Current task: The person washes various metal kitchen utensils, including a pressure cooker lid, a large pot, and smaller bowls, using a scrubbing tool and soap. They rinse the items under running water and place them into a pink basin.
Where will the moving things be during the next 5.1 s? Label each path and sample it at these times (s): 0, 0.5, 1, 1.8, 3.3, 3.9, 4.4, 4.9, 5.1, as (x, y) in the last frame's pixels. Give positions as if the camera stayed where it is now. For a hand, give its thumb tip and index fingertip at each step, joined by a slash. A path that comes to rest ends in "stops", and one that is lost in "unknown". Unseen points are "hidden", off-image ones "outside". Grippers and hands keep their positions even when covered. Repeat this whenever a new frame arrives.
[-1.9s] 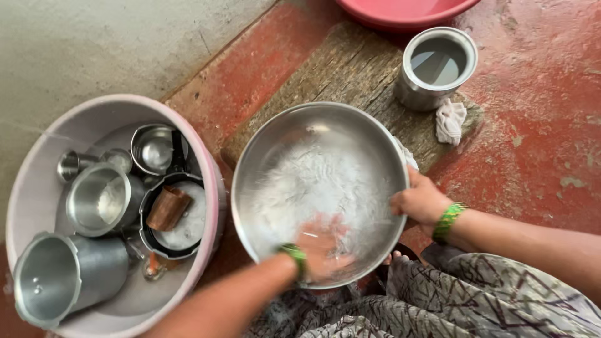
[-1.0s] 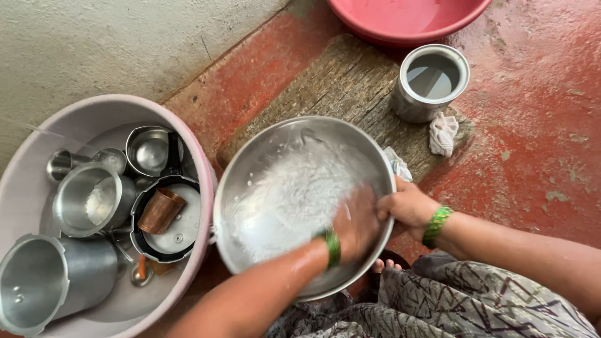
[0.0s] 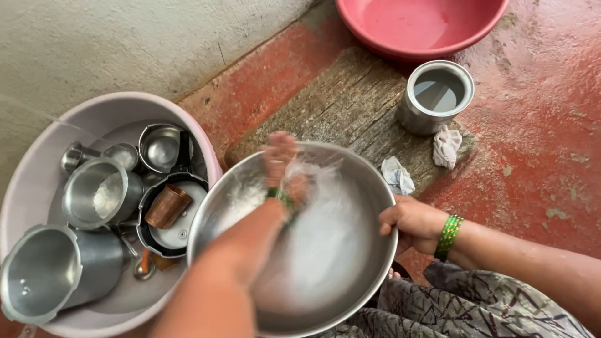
large steel bowl: (293, 239) (308, 237) (344, 153) (244, 219) (253, 221) (256, 239) (234, 176) (267, 197) (262, 175)
left hand: (293, 172)/(304, 142) outside/(280, 334) (165, 277)/(197, 272) (163, 170)/(208, 213) (143, 204)/(178, 259) (158, 199)/(202, 246) (119, 181)/(147, 188) (174, 194)/(193, 201) (181, 170)/(206, 170)
right hand: (383, 227)/(372, 211) (397, 196)/(398, 197) (364, 82)/(356, 94) (247, 143)/(238, 114) (269, 116)/(257, 86) (285, 150)/(276, 140) (326, 142)/(316, 154) (327, 124)/(321, 126) (300, 141)/(312, 133)

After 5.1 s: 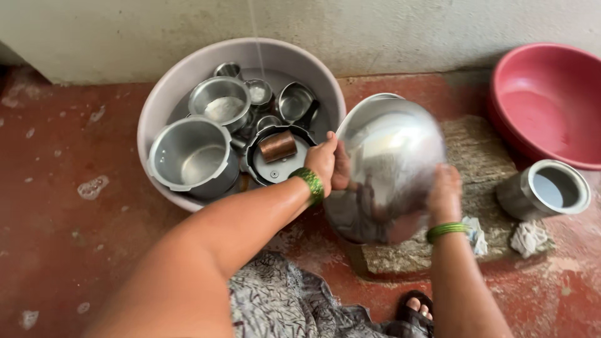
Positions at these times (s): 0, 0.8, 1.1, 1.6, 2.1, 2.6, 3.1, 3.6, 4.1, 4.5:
large steel bowl: (385, 171) (358, 151) (351, 148) (354, 151) (357, 157) (361, 162) (365, 156) (390, 131) (438, 184) (414, 195)
copper tumbler: (277, 146) (297, 148) (288, 156) (273, 170) (258, 184) (291, 80) (223, 174) (237, 181) (251, 174) (267, 167)
left hand: (330, 132)/(342, 143) (295, 141)/(301, 130) (286, 149)/(283, 142) (245, 207)/(249, 197) (253, 196)/(250, 186) (309, 112)/(311, 114) (245, 183)/(245, 170) (245, 203)/(251, 188) (248, 207)/(249, 196) (264, 188)/(260, 171)
right hand: (440, 163)/(438, 164) (321, 202)/(338, 160) (331, 200)/(342, 166) (334, 208)/(337, 181) (346, 200)/(349, 187) (339, 118)/(333, 115) (335, 170)/(337, 144) (393, 151)/(406, 126) (502, 222)/(502, 224) (440, 220)/(446, 203)

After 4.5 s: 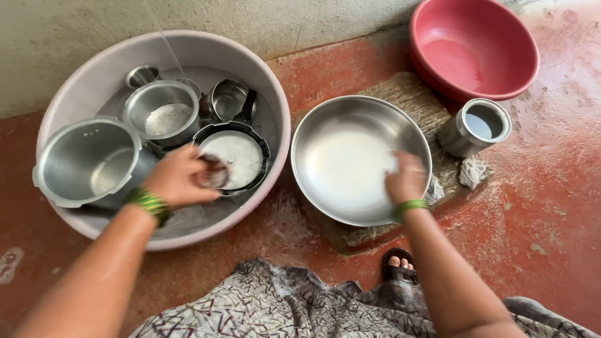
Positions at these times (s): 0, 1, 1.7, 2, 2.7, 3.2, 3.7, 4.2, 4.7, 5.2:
large steel bowl: (361, 161) (361, 161) (359, 171) (346, 178) (353, 204) (367, 195) (369, 191) (359, 189) (354, 195) (341, 207)
copper tumbler: (210, 173) (203, 201) (221, 178) (229, 169) stops
left hand: (214, 197)/(204, 180) (210, 214)/(201, 195) (264, 165)/(260, 145) (336, 192)/(328, 173) (379, 184)/(370, 165) (362, 217)/(355, 192) (372, 208)/(370, 191) (384, 208)/(386, 185) (402, 205)/(395, 183) (379, 176)/(379, 144)
right hand: (390, 177)/(391, 160) (320, 188)/(319, 182) (422, 189)/(410, 180) (409, 197)/(410, 199) (425, 214)/(415, 203) (434, 209)/(429, 194) (439, 207)/(434, 192) (437, 203)/(429, 189) (435, 207)/(425, 196) (434, 211)/(423, 207)

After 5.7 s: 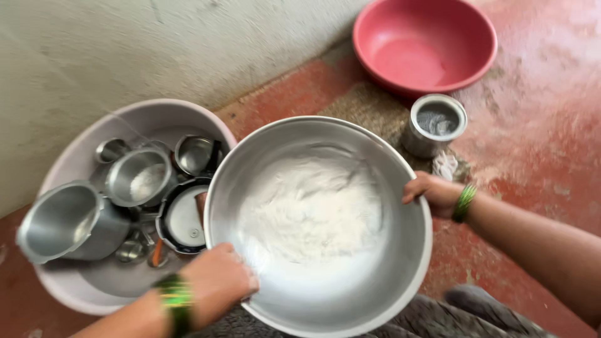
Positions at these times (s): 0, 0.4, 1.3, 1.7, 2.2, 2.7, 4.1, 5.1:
large steel bowl: (317, 225) (331, 153) (248, 181) (268, 219) (270, 192) (275, 194) (554, 179) (510, 171)
left hand: (256, 294)/(250, 300) (241, 224)/(247, 206) (171, 154)/(216, 163) (191, 184)/(201, 209) (172, 162)/(181, 168) (174, 163)/(184, 170) (209, 207)/(220, 207) (234, 205)/(244, 204)
right hand: (402, 190)/(397, 192) (329, 138)/(322, 140) (214, 219)/(205, 179) (344, 172)/(331, 170) (345, 210)/(337, 211) (348, 214)/(337, 215) (549, 222)/(550, 207) (370, 110)/(375, 99)

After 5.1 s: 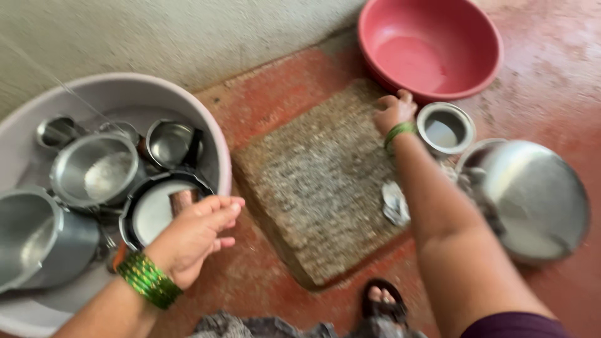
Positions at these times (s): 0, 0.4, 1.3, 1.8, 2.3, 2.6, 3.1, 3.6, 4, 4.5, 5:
copper tumbler: (184, 201) (184, 201) (184, 201) (184, 201) (184, 201) (183, 202) (192, 206) (168, 222) (185, 220) (161, 199) (154, 212)
reddish-pink plastic basin: (430, 45) (432, 44) (355, 55) (293, 134) (225, 175) stops
left hand: (233, 209)/(243, 207) (206, 196)/(216, 195) (190, 195)/(200, 191) (131, 188)/(135, 183) (77, 171)/(86, 176) (138, 208)/(138, 208) (164, 242)/(164, 237) (138, 276)/(135, 265) (180, 257)/(177, 253) (134, 194)/(148, 195) (124, 195)/(139, 199)
right hand: (378, 112)/(384, 101) (380, 102)/(388, 94) (313, 134)/(329, 110) (307, 220)/(312, 200) (228, 257)/(231, 235) (176, 239)/(184, 208) (192, 222)/(189, 188) (169, 237)/(178, 217) (189, 230)/(189, 223) (129, 197)/(145, 203) (134, 240)/(146, 226)

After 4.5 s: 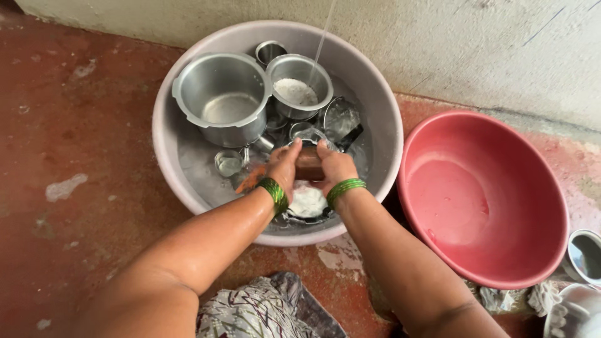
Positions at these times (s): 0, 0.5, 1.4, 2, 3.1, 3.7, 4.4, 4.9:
copper tumbler: (309, 162) (293, 169) (311, 161) (305, 160) (311, 166) (292, 172) (304, 191) (301, 194)
left hand: (296, 145)/(295, 152) (285, 140)/(285, 149) (297, 140)/(293, 145) (288, 154)/(299, 155) (324, 149)/(329, 162) (282, 141)/(289, 167) (295, 157)/(301, 168) (276, 207)/(277, 194)
right hand: (311, 148)/(307, 159) (285, 184)/(292, 178) (307, 167)/(305, 164) (290, 179)/(313, 148) (320, 166)/(306, 163) (290, 196)/(293, 174) (300, 183)/(312, 150) (307, 205)/(299, 197)

